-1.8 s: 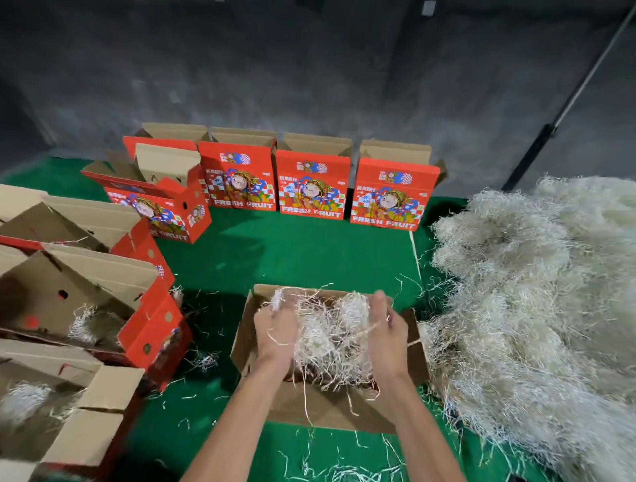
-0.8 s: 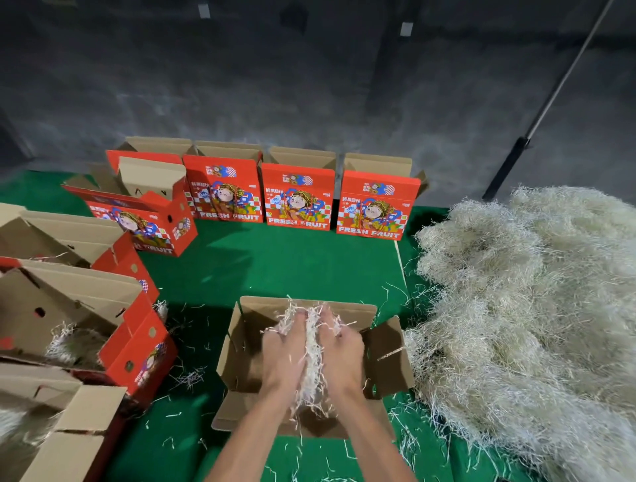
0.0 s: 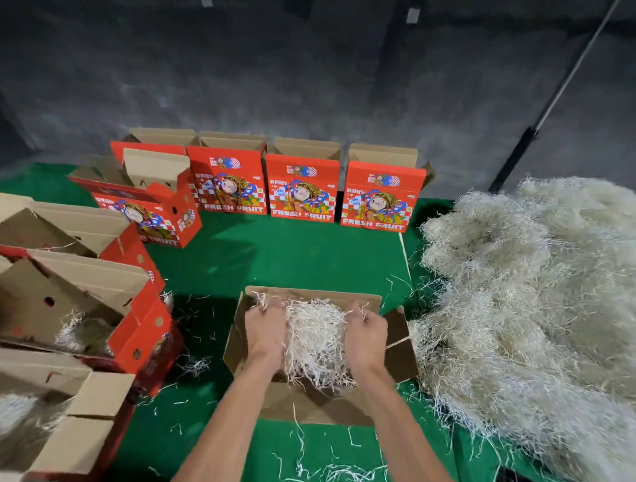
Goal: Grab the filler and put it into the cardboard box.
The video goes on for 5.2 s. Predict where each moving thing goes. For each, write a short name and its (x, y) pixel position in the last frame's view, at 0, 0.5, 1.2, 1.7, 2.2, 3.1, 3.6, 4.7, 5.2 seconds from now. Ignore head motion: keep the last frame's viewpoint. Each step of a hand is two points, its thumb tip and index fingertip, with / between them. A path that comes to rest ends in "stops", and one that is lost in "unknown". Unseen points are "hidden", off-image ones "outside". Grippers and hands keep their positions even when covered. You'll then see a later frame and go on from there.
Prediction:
bunch of shredded paper filler: (316, 341) (314, 332) (315, 336) (323, 337) (312, 325) (312, 329) (316, 333) (316, 337) (313, 329)
left hand: (284, 299)/(287, 317) (271, 293)/(281, 304) (298, 307)/(307, 325) (263, 287)/(268, 316) (273, 301)/(284, 303) (308, 307)/(302, 303) (297, 286)/(287, 320) (308, 306)/(311, 306) (286, 291)/(287, 303)
right hand: (350, 302)/(343, 323) (356, 296)/(346, 313) (331, 304)/(324, 327) (379, 298)/(367, 315) (356, 306)/(343, 312) (319, 296)/(319, 331) (340, 296)/(335, 304) (334, 284)/(327, 294) (340, 284)/(337, 313)

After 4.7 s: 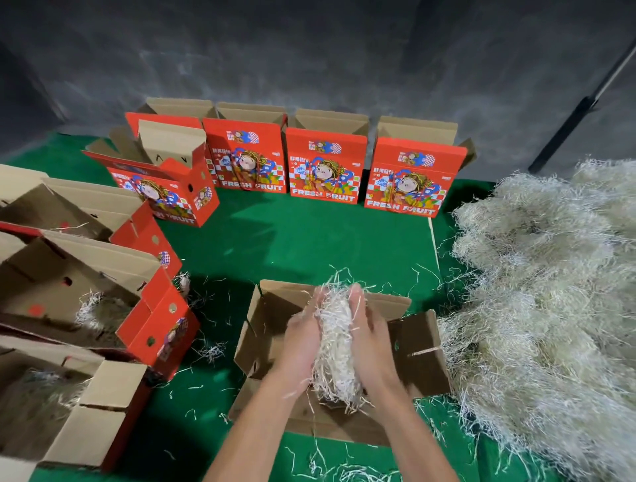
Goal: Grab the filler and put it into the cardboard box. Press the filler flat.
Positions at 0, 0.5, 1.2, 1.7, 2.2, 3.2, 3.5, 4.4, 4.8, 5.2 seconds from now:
bunch of shredded paper filler: (336, 343) (332, 333) (334, 338) (327, 344) (328, 364) (323, 363) (329, 354) (311, 356) (323, 368) (323, 366)
left hand: (328, 306)/(331, 304) (304, 288)/(305, 300) (263, 290)/(276, 310) (282, 311)/(279, 305) (305, 345)/(310, 346) (289, 349)/(300, 337) (305, 374)/(303, 369) (356, 400)/(358, 395) (333, 371)/(330, 373) (317, 355)/(317, 352)
right hand: (360, 290)/(350, 294) (365, 285)/(360, 319) (408, 292)/(396, 324) (371, 334)/(377, 322) (347, 346)/(343, 351) (347, 365)/(362, 366) (332, 375)/(335, 374) (358, 371)/(361, 372) (348, 386)/(343, 378) (350, 370)/(350, 367)

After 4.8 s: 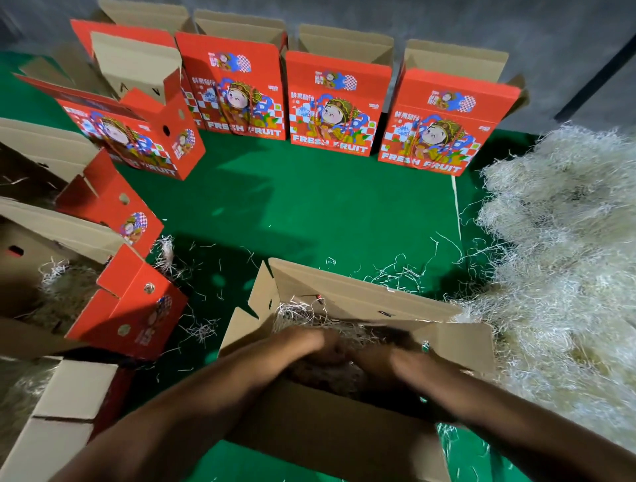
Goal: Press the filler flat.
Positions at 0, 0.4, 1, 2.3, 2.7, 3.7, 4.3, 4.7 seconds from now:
bunch of shredded paper filler: (328, 353) (329, 353) (330, 363) (334, 361) (337, 356) (336, 354) (338, 360) (338, 362)
left hand: (340, 358)/(336, 357) (322, 342)/(321, 336) (302, 334)/(304, 320) (325, 346)/(327, 349) (287, 339)/(290, 341) (311, 340)/(319, 332) unknown
right hand: (356, 377)/(350, 364) (359, 360)/(358, 355) (331, 343)/(320, 338) (350, 349)/(346, 353) (383, 369)/(382, 369) (360, 349)/(363, 368) (372, 366)/(372, 366) (377, 385)/(369, 375)

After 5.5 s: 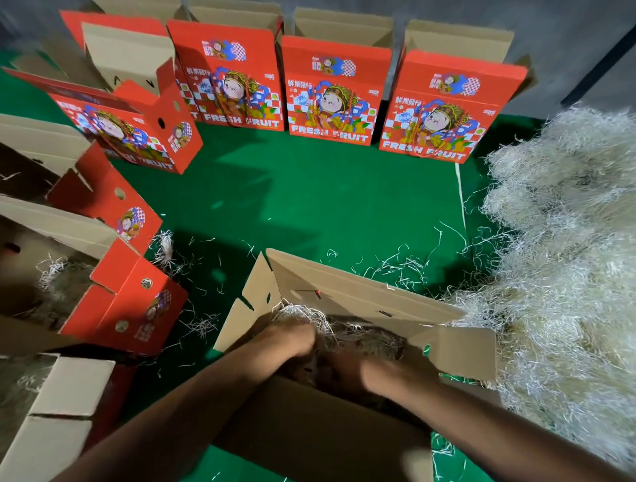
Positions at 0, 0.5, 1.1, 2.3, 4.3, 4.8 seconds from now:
bunch of shredded paper filler: (338, 346) (338, 349) (344, 357) (344, 357) (341, 360) (339, 361)
left hand: (301, 345)/(303, 343) (310, 335)/(311, 336) (291, 322)/(297, 319) (301, 334)/(307, 330) (308, 334)/(321, 315) (288, 340)/(315, 313)
right hand: (326, 375)/(326, 371) (317, 355)/(319, 355) (387, 350)/(377, 344) (391, 372)/(392, 370) (366, 356)/(368, 354) (376, 359)/(360, 339)

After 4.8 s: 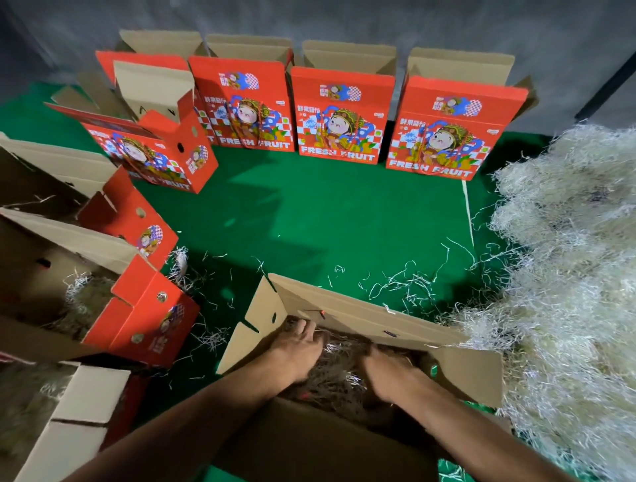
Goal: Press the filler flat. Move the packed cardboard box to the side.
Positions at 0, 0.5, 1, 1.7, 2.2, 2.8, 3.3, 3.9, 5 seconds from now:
red cardboard fruit box: (348, 388) (347, 306) (346, 309) (315, 295) (221, 236) (138, 218) (104, 209) (71, 199) (111, 204)
bunch of shredded paper filler: (340, 376) (329, 334) stops
red cardboard fruit box: (147, 131) (147, 131) (147, 131) (147, 131) (147, 131) (147, 131) (147, 131) (147, 131) (200, 157)
left hand: (294, 355)/(321, 329) (321, 291)/(325, 273) (362, 405)/(359, 341) (280, 309)/(299, 299) (219, 258)/(240, 248) (184, 231)/(204, 232) (180, 212)/(178, 215) (146, 163)/(147, 168) (200, 133)/(213, 135)
right hand: (381, 376)/(366, 355) (362, 286)/(354, 277) (400, 287)/(391, 252) (383, 303)/(421, 290) (301, 241)/(299, 247) (221, 216)/(221, 230) (193, 230)/(194, 228) (168, 191)/(162, 190) (239, 156)/(235, 149)

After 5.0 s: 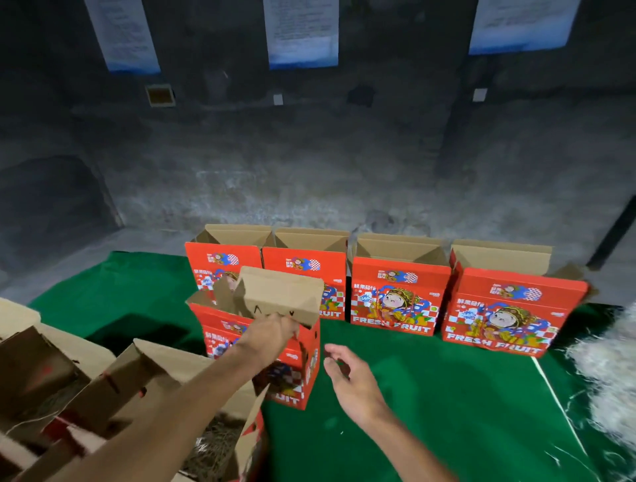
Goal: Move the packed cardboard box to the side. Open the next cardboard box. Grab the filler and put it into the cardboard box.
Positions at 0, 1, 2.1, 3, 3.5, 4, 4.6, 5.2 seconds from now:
red cardboard fruit box: (263, 338) outside outside stops
bunch of shredded paper filler: hidden hidden hidden outside (570, 359) outside outside outside
left hand: (284, 331)/(294, 330) outside outside outside (493, 404)/(517, 411) outside outside outside
right hand: (327, 360)/(321, 351) outside outside outside outside outside outside outside

